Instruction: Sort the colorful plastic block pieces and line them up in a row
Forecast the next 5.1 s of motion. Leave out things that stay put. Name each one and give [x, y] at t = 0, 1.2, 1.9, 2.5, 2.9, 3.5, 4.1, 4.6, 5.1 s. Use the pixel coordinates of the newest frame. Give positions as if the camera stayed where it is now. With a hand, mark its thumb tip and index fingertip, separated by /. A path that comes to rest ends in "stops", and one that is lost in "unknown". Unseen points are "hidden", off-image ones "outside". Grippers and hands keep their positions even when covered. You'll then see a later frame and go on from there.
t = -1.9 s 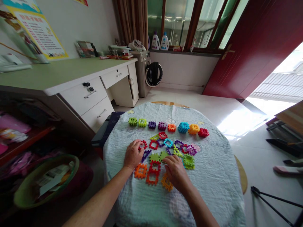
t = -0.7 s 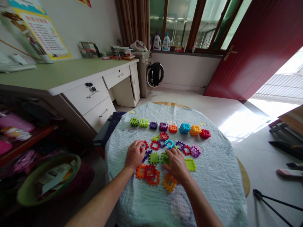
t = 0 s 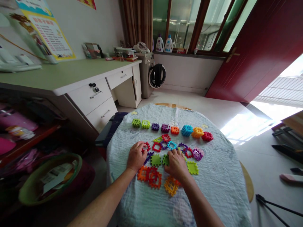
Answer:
green solid square block piece: [166, 160] [144, 140] [146, 139] [135, 121] stops
left hand: [145, 150]/[147, 148] [141, 149]/[140, 139] [144, 145]/[147, 139] [133, 125]/[135, 120] [134, 124]/[138, 119] [134, 125]/[140, 119] [141, 127]/[143, 116] [149, 156]/[152, 152] [155, 159]/[154, 149]
right hand: [167, 166]/[168, 160] [145, 145]/[146, 135] [203, 157]/[203, 155] stops

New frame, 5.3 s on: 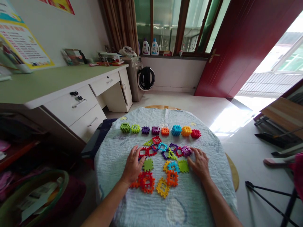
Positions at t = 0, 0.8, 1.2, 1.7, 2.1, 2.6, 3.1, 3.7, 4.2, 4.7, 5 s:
magenta-purple square block piece: [187, 151] [194, 153] [192, 153] [166, 140] [155, 128] stops
red square frame piece: [157, 140] [157, 140] [157, 140] [157, 140] [157, 140] [157, 140] [157, 140] [157, 140] [157, 148] [167, 153] [162, 155]
left hand: [142, 156]/[142, 148] [138, 152]/[138, 149] stops
right hand: [189, 157]/[189, 149] [200, 154]/[200, 150] [191, 155]/[194, 149] [165, 143]/[165, 134] [156, 132]/[154, 125] [159, 132]/[158, 124] [181, 155]/[179, 152] [164, 147]/[160, 144] [160, 153]/[156, 149] [172, 146]/[171, 144] [176, 146]/[177, 142]

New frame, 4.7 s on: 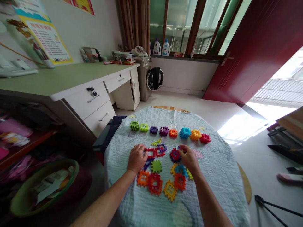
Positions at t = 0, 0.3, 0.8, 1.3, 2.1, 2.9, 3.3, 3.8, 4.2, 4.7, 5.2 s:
dark purple square frame piece: [181, 149] [182, 149] [176, 147] [169, 151] [162, 146] [160, 148] [160, 147] [152, 128] stops
dark purple square frame piece: [161, 148] [161, 148] [161, 148] [161, 148] [161, 148] [160, 150] [160, 149] [152, 130] [152, 130] hidden hidden
right hand: [181, 149]/[179, 146] [184, 149]/[186, 145] [177, 145]/[174, 145] [171, 159]/[170, 155] [166, 151]/[159, 143] [166, 150]/[158, 146] [162, 151]/[158, 145] [154, 133]/[154, 127] [153, 132]/[153, 127] [161, 130]/[161, 124] [173, 159]/[172, 152]

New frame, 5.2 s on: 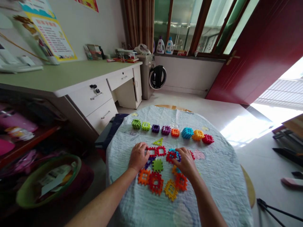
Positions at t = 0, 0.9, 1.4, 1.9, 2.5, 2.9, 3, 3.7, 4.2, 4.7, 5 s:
red square frame piece: [172, 156] [168, 155] [160, 151] [161, 150] [197, 143] [211, 137] [210, 137] stops
red square frame piece: [161, 151] [161, 151] [160, 152] [161, 151] [197, 145] [211, 138] [210, 138] hidden hidden hidden hidden
right hand: [175, 159]/[174, 152] [170, 160]/[166, 150] [163, 154]/[160, 149] [163, 154]/[162, 149] [198, 149]/[196, 141] [211, 142]/[210, 135] [211, 141]/[209, 134] [209, 147]/[208, 142] [201, 159]/[198, 156] stops

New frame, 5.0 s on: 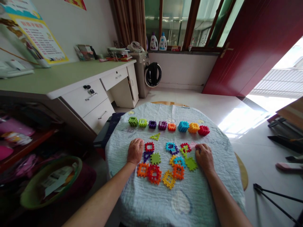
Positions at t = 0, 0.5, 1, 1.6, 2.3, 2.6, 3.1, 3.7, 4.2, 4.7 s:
lime green triangle piece: [184, 152] [184, 152] [184, 152] [184, 152] [194, 154] [196, 155] stops
orange square frame piece: [178, 172] [178, 172] [178, 172] [178, 172] [178, 172] [178, 172] [180, 165] [167, 150] stops
right hand: [197, 149]/[195, 148] [198, 149]/[195, 148] [198, 149]/[195, 148] [189, 148]/[189, 145] [189, 151]/[190, 146] [176, 168]/[174, 158] [179, 165]/[175, 161] [170, 149]/[168, 141] [170, 145]/[170, 143] [171, 151]/[170, 145]

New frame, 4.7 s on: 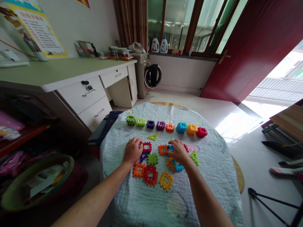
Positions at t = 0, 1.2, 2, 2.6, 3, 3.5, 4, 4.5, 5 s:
light blue square frame piece: [170, 148] [177, 163] [177, 164] [183, 124] stops
light blue square frame piece: [178, 165] [178, 166] [178, 166] [183, 126] [183, 127] hidden hidden hidden hidden
dark purple square frame piece: [171, 150] [171, 150] [171, 150] [171, 150] [171, 150] [171, 150] [175, 142] [158, 129] [150, 122]
right hand: [168, 152]/[168, 145] [184, 170]/[173, 158] [185, 170]/[172, 160] [186, 129]/[182, 121] [185, 129]/[182, 119] [177, 156]/[168, 146] [178, 148]/[173, 141] [159, 134]/[156, 127] [152, 126]/[152, 122]

